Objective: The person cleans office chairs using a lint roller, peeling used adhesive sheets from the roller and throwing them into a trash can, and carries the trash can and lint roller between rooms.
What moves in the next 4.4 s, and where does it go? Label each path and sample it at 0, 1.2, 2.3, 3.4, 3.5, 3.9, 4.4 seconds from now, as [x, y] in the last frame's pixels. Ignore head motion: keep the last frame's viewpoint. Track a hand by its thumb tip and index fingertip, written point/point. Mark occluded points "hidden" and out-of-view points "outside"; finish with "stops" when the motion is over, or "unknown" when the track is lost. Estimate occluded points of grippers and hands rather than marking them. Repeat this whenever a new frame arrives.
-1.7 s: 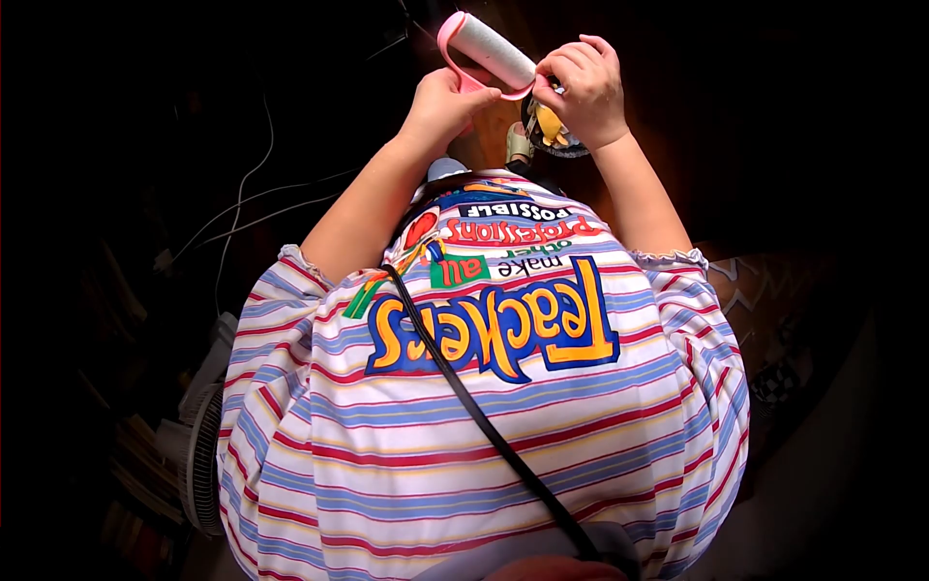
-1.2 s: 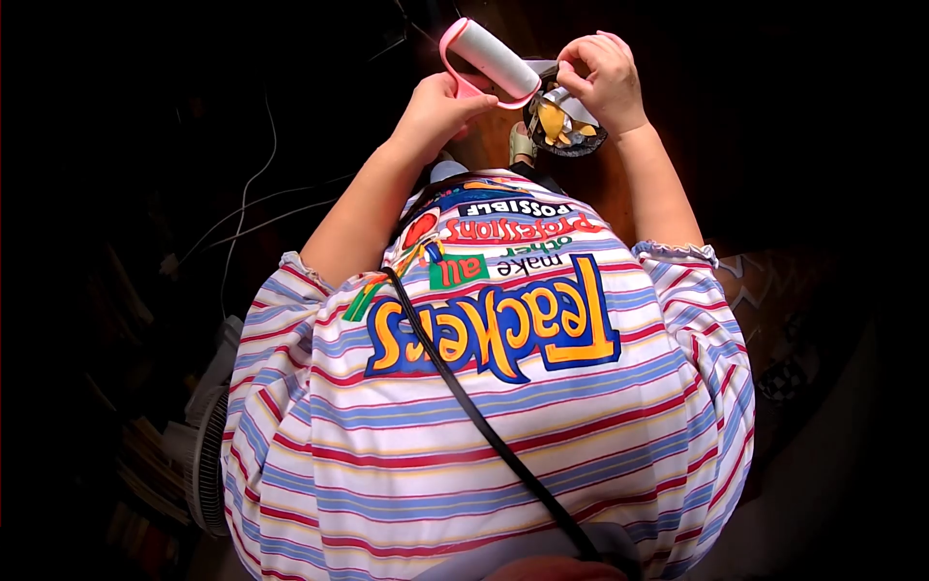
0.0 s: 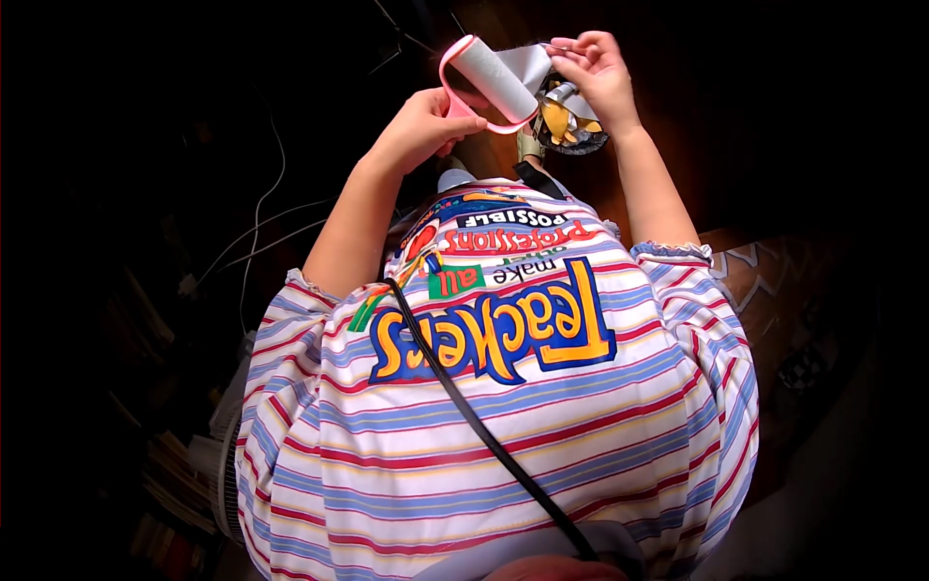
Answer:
pink lint roller: [486, 86] [498, 107] [471, 106] [479, 167] [477, 164] [435, 145] [406, 70]
used white adhesive sheet: [528, 64] [522, 85] [557, 74] [589, 106] [588, 105] [588, 105] hidden
left hand: [484, 126]/[479, 111] [485, 146]/[495, 117] [462, 139]/[464, 131] [487, 195]/[481, 191] [486, 190]/[482, 186] [448, 155]/[464, 158] [449, 85]/[455, 81]
right hand: [558, 58]/[565, 47] [532, 92]/[518, 94] [598, 68]/[599, 66] [601, 127]/[606, 129] [599, 130]/[607, 125] [507, 153]/[507, 143] [471, 80]/[451, 46]

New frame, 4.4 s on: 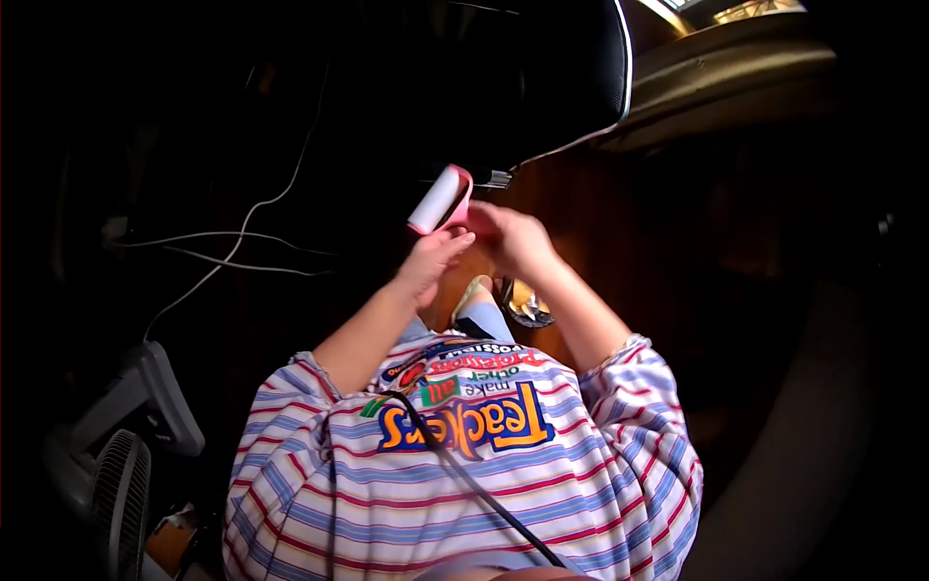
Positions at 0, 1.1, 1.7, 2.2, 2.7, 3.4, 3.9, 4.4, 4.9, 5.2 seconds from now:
pink lint roller: [443, 203] [626, 179] [610, 179] [715, 155] [712, 74] [619, 84] [608, 100] [569, 97] [527, 177] [508, 77]
left hand: [469, 230]/[472, 228] [427, 152]/[424, 152] [423, 160]/[422, 156] stops
right hand: [487, 232]/[484, 200] [648, 179]/[640, 181] [636, 172]/[627, 177] [727, 150]/[721, 152] [728, 86]/[721, 73] [623, 69]/[628, 69] [603, 81]/[603, 77] [582, 99]/[586, 96] [540, 155]/[541, 169] [511, 84]/[518, 90]

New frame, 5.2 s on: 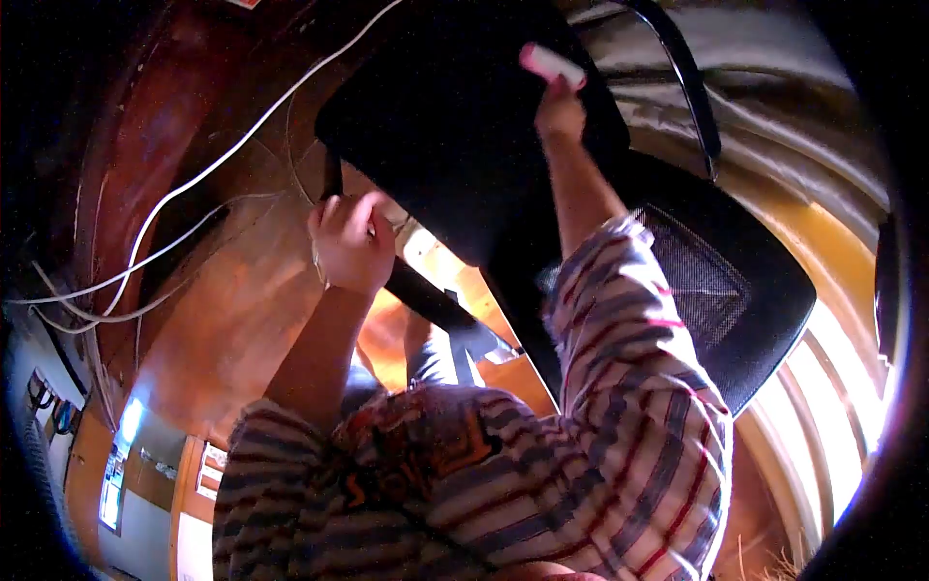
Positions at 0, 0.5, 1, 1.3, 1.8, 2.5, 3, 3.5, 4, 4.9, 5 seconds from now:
pink lint roller: [553, 68] [556, 22] [489, 7] [492, 152] [468, 40] [478, 166] [385, 83] [333, 95] [374, 151] [405, 204] [457, 230]
left hand: [375, 211]/[379, 200] [374, 210]/[377, 199] [371, 215]/[376, 203] [373, 218]/[378, 204] [374, 216]/[377, 205] [381, 221]/[377, 204] [376, 220]/[378, 207] [376, 220]/[378, 207] [376, 222]/[378, 206] [357, 215]/[347, 200] [355, 217]/[346, 201]
right hand: [554, 84]/[557, 88] [561, 43]/[561, 41] [501, 31]/[508, 29] [498, 168]/[504, 145] [472, 73]/[477, 57] [486, 184]/[485, 153] [408, 113]/[404, 96] [351, 105]/[348, 98] [412, 176]/[395, 154] [443, 229]/[420, 220] [491, 250]/[469, 239]

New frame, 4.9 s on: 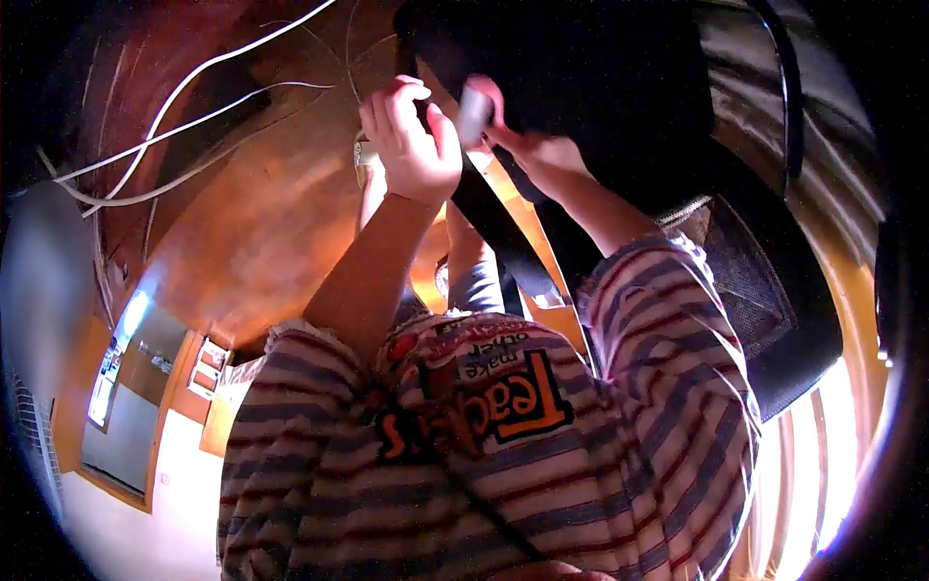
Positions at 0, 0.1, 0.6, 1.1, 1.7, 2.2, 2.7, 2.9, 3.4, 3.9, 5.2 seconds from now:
pink lint roller: [479, 112] [530, 153] outside outside outside [575, 125] [599, 113] [617, 28] [616, 127] [632, 57] [569, 166]
left hand: [434, 108]/[428, 87] [432, 110]/[428, 88] [434, 110]/[432, 88] [435, 112]/[434, 90] [435, 113]/[431, 90] [433, 115]/[434, 89] [432, 114]/[434, 87] [426, 118]/[430, 91] [423, 113]/[434, 90] [430, 120]/[442, 98] [428, 120]/[442, 105]
right hand: [516, 149]/[493, 133] [561, 185]/[541, 167] [517, 14]/outside [503, 31]/[494, 12] outside [590, 141]/[586, 116] [607, 132]/[609, 108] [633, 64]/[631, 49] [619, 146]/[628, 115] [630, 82]/[638, 66] [564, 173]/[570, 169]

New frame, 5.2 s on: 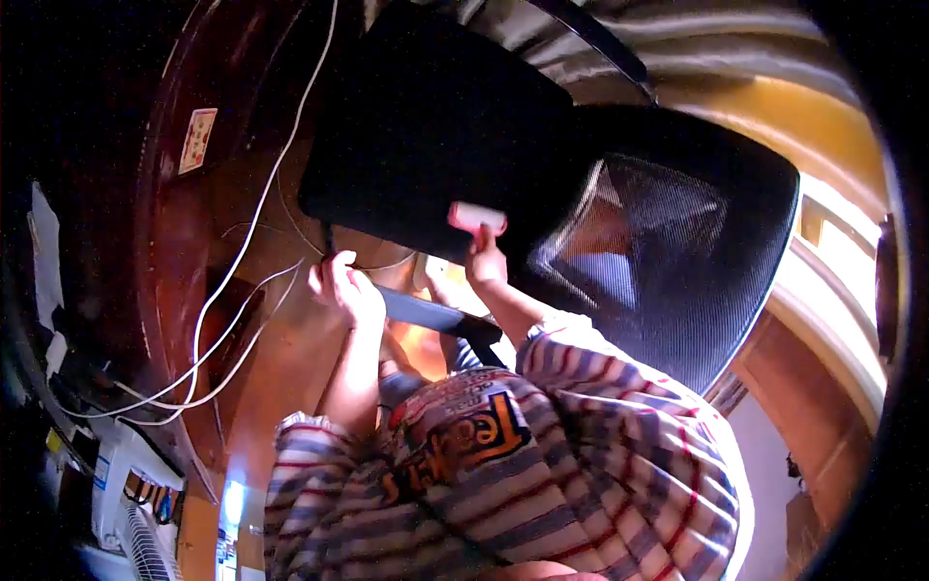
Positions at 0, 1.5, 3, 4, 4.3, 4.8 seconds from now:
pink lint roller: [478, 221] [419, 105] [441, 262] [373, 212] [465, 207] [342, 199]
left hand: [349, 269]/[350, 255] [349, 266]/[347, 251] [344, 265]/[326, 254] stops
right hand: [477, 229]/[481, 221] [438, 125]/[435, 151] [449, 270]/[460, 259] [422, 214]/[396, 211] [489, 217]/[463, 207] [377, 207]/[357, 199]

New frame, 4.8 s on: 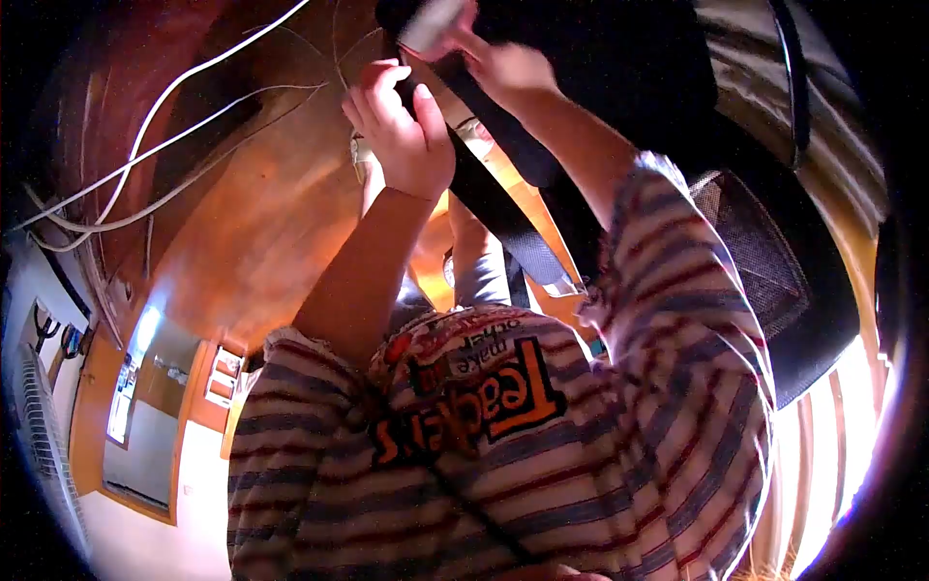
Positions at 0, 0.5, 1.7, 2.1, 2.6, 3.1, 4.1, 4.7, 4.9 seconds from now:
pink lint roller: [440, 28] [481, 139] outside [603, 155] [601, 95] outside outside outside [515, 50]
right hand: [478, 61]/[459, 37] [496, 159]/[514, 171] [539, 17]/outside [615, 158]/[606, 139] [610, 113]/[608, 90] [600, 7]/outside outside [531, 22]/[528, 6] [532, 86]/[530, 62]

